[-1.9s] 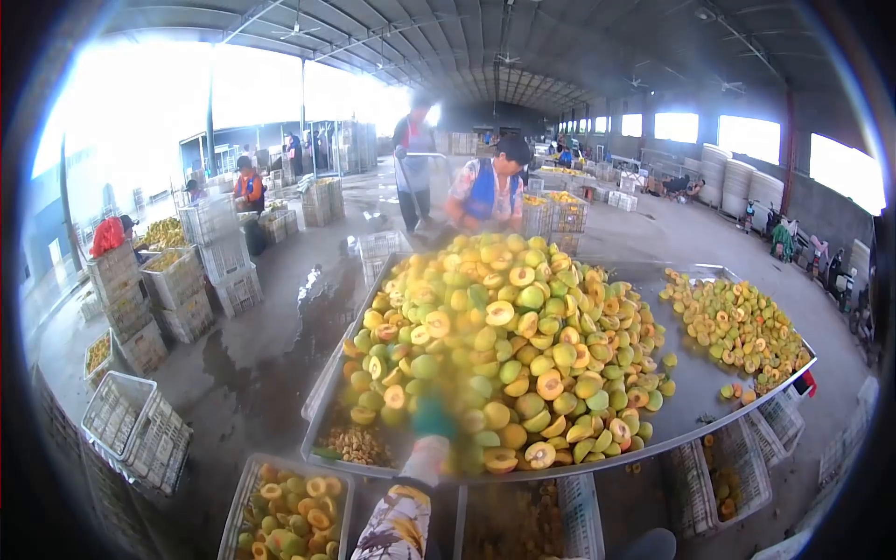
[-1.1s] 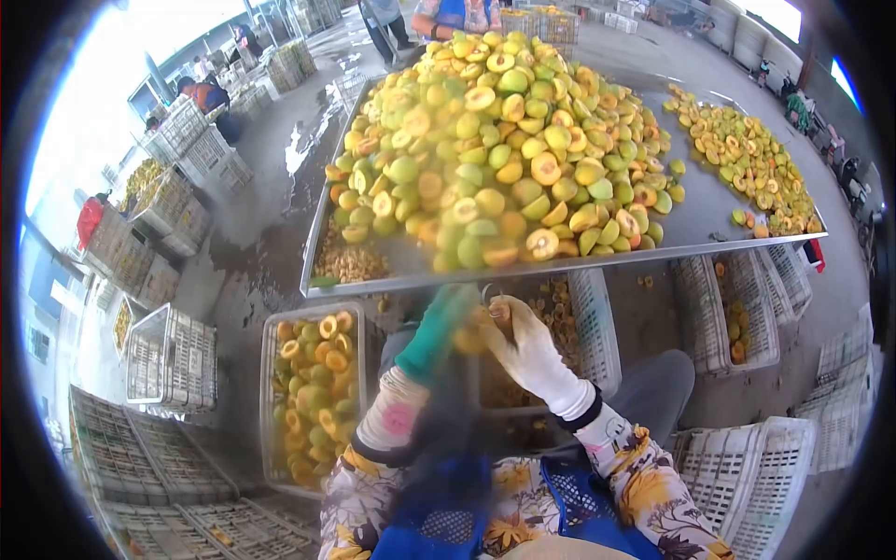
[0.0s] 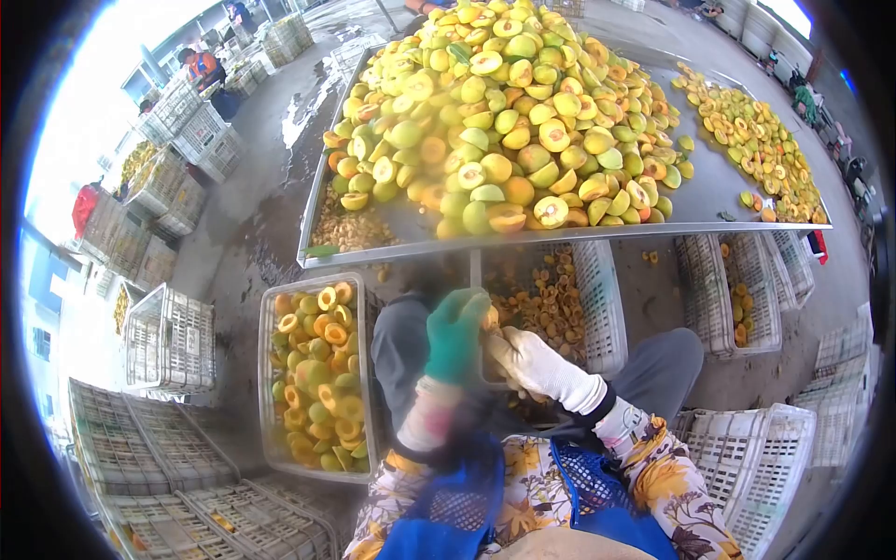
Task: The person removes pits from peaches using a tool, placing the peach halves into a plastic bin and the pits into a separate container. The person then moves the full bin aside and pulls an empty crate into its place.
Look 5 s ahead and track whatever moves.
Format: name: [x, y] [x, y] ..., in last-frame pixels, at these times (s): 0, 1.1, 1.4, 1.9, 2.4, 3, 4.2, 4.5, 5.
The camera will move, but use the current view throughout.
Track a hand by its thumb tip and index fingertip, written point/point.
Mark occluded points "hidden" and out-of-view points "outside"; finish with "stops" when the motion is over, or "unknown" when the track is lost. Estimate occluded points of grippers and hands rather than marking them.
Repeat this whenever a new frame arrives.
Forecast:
pitting tool with wooden handle: [496, 336] [487, 345] [505, 329] [508, 310] [512, 284] [510, 308] [519, 330] hidden hidden
peach half: [486, 316] [488, 318] [318, 315] hidden hidden hidden hidden hidden hidden
peach half: hidden hidden hidden hidden [426, 243] [496, 289] [514, 302] hidden hidden
left hand: [482, 297]/[486, 291] [480, 297]/[489, 295] [290, 301]/[303, 298] [356, 187]/[345, 193] [398, 226]/[426, 222] [477, 272]/[491, 266] [502, 283]/[508, 282] [336, 295]/[328, 283] [438, 197]/[427, 182]
right hand: [489, 339]/[500, 352] [493, 331]/[488, 361] [505, 349]/[515, 343] [513, 342]/[527, 342] [510, 302]/[514, 302] [507, 321]/[520, 326] [517, 322]/[514, 352] [544, 342]/[553, 340] [545, 331]/[555, 330]

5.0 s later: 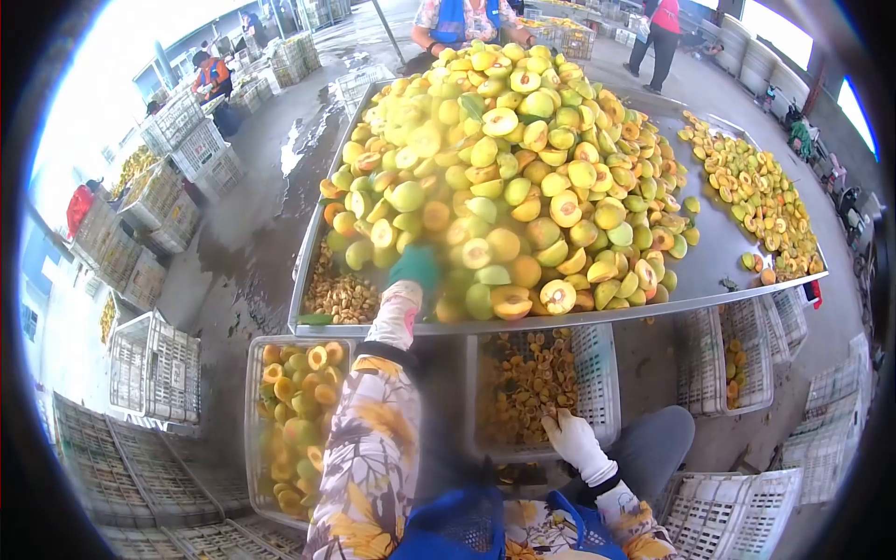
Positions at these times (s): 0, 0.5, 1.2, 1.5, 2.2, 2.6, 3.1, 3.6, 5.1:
pitting tool with wooden handle: hidden hidden [500, 419] [495, 430] [502, 447] [502, 427] [496, 438] hidden [467, 437]
peach half: hidden hidden [486, 405] [489, 410] [506, 414] [500, 401] [500, 410] hidden hidden
left hand: [439, 269]/[429, 251] [411, 292]/[402, 277] [447, 384]/[483, 376] [458, 390]/[483, 384] [503, 395]/[506, 391] [494, 374]/[503, 375] [479, 385]/[498, 383] [279, 445]/[271, 443] [422, 404]/[445, 394]
right hand: [543, 418]/[552, 414] [544, 414]/[555, 412] [497, 432]/[513, 433] [491, 435]/[497, 445] [498, 435]/[502, 456] [498, 422]/[499, 440] [506, 424]/[491, 454] [539, 427]/[546, 423] [468, 448]/[481, 448]

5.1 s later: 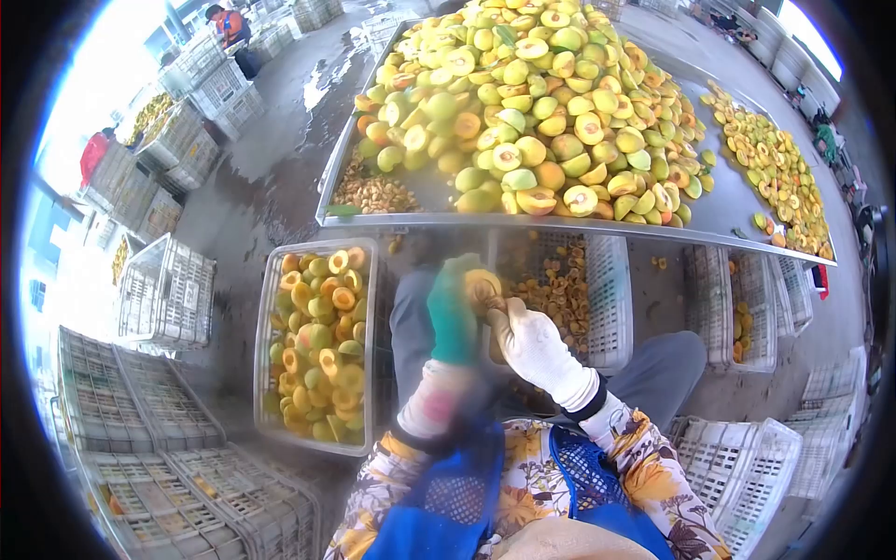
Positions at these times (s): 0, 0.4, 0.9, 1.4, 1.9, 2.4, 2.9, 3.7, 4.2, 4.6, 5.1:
pitting tool with wooden handle: [496, 304] [465, 321] [463, 338] [526, 307] [520, 297] [513, 284] [505, 270] [500, 311] [519, 314] [516, 304] [510, 287]
peach half: [482, 287] [458, 301] [464, 310] [391, 290] hidden hidden hidden hidden hidden hidden hidden
peach half: hidden hidden hidden hidden hidden hidden [486, 248] [499, 286] [425, 272] hidden hidden
left hand: [453, 266]/[475, 262] [446, 282]/[451, 278] [461, 285]/[468, 289] [362, 276]/[377, 269] [298, 244]/[292, 234] [389, 142]/[382, 136] [448, 225]/[485, 225] [495, 264]/[503, 260] [422, 269]/[413, 258] [357, 219]/[348, 204] [411, 154]/[397, 140]
right hand: [496, 314]/[508, 318] [459, 316]/[469, 343] [451, 322]/[463, 353] [540, 317]/[535, 327] [547, 342]/[555, 342] [549, 322]/[559, 323] [501, 284]/[515, 284] [497, 298]/[505, 329] [508, 325]/[510, 336] [558, 342]/[566, 346] [551, 322]/[563, 326]

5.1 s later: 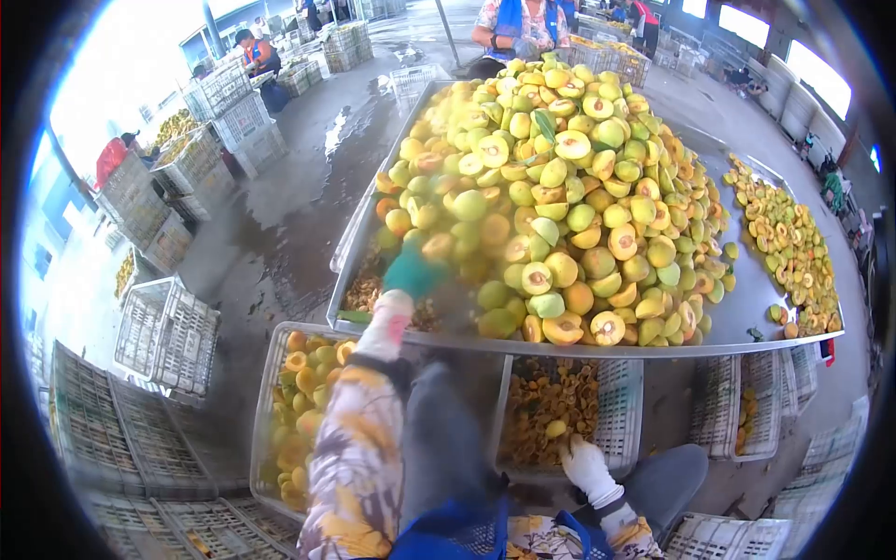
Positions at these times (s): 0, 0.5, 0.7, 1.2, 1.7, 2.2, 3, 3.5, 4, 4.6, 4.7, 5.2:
pitting tool with wooden handle: [529, 441] [527, 435] [525, 439] [523, 444] [524, 469] [545, 448] [571, 418] [546, 429] [531, 461] [506, 453] [500, 450] [488, 470]
peach half: hidden [498, 413] [515, 423] [515, 421] [516, 426] hidden hidden hidden hidden hidden hidden hidden
peach half: hidden hidden hidden hidden hidden hidden [485, 315] [520, 425] [511, 429] [502, 425] [500, 420] [500, 428]
left hand: [434, 265]/[420, 243] [465, 382]/[503, 379] [494, 402]/[524, 399] [510, 409]/[519, 399] [486, 406]/[499, 397] [414, 275]/[409, 270] [475, 314]/[476, 294] [489, 419]/[520, 422] [490, 436]/[514, 423] [484, 427]/[486, 417] [479, 424]/[484, 414] [491, 424]/[499, 419]
right hand: [561, 447]/[573, 448] [530, 447]/[537, 439] [521, 450]/[538, 447] [519, 453]/[516, 456] [535, 457]/[524, 483] [549, 449]/[560, 448] [566, 430]/[563, 436] [538, 451]/[544, 435] [527, 472]/[537, 475] [504, 466]/[498, 459] [497, 457]/[494, 451] [495, 450]/[484, 481]

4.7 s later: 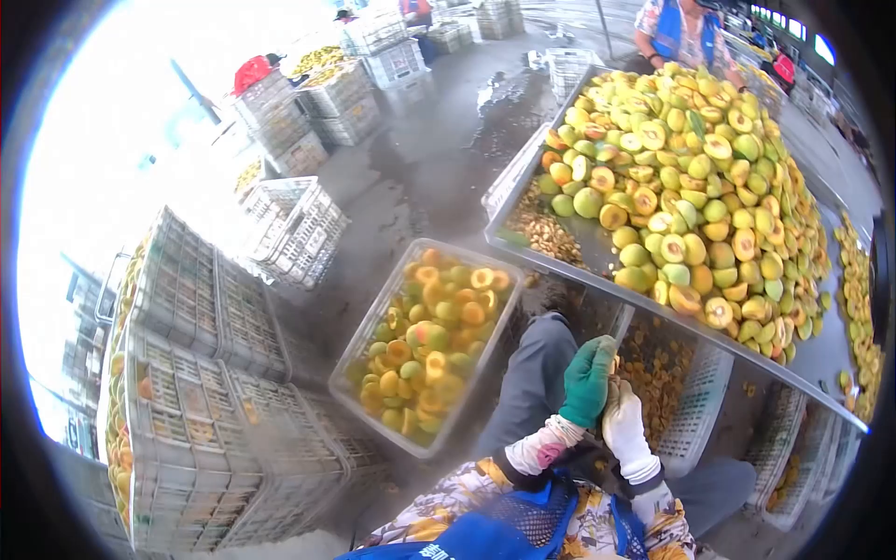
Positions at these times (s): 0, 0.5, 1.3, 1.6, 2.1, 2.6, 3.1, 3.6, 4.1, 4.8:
pitting tool with wooden handle: [613, 382] [603, 392] hidden hidden hidden hidden [665, 406] [637, 392] [618, 388] [631, 387]
peach half: [613, 364] [614, 369] [385, 312] stops
peach half: hidden hidden hidden hidden hidden [668, 358] [617, 364] [635, 373] [621, 363] [623, 369]
left hand: [606, 350]/[611, 343] [618, 350]/[623, 350] [544, 233]/[543, 221] [601, 202]/[599, 191] [621, 271]/[620, 258] [656, 350]/[664, 330] [598, 333]/[629, 350] [621, 351]/[634, 354] [610, 354]/[612, 347] [607, 346]/[626, 345]
right hand: [610, 387]/[606, 384] [615, 374]/[596, 401] [643, 418]/[651, 423] [651, 410]/[657, 415] [650, 404]/[652, 403] [671, 363]/[670, 352] [660, 410]/[657, 408] [633, 397]/[634, 409] [621, 378]/[610, 401] [629, 396]/[631, 401]

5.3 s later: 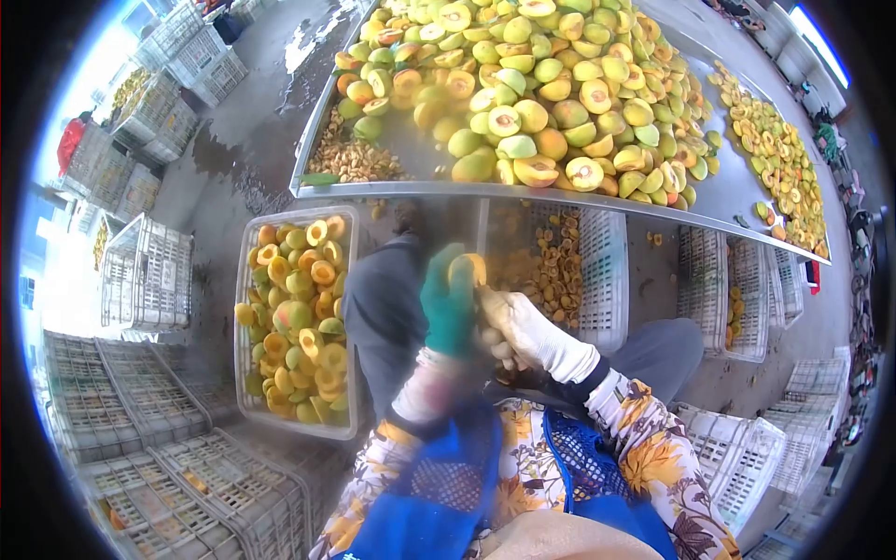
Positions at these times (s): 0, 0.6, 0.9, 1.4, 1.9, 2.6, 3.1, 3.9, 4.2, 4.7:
pitting tool with wooden handle: [482, 294] [480, 287] [514, 278] [522, 284] [529, 267] [496, 296] [499, 295] [506, 331] [512, 300] hidden
peach half: [469, 270] [474, 257] [473, 260] [497, 285] [486, 281] [486, 280] [492, 277] [497, 292] [397, 263] hidden
left hand: [464, 263]/[462, 250] [461, 253]/[465, 237] [480, 272]/[469, 239] [502, 310]/[485, 252] [439, 263]/[486, 263] [453, 257]/[481, 260] [479, 260]/[487, 262] [511, 291]/[519, 277] [372, 257]/[380, 244] [263, 319]/[253, 313]
right hand: [485, 289]/[479, 323] [484, 270]/[477, 300] [517, 267]/[499, 283] [534, 267]/[499, 283] [519, 289]/[524, 273] [495, 305]/[505, 309] [492, 299]/[501, 302] [515, 309]/[496, 340] [506, 315]/[497, 322] [533, 321]/[542, 311]

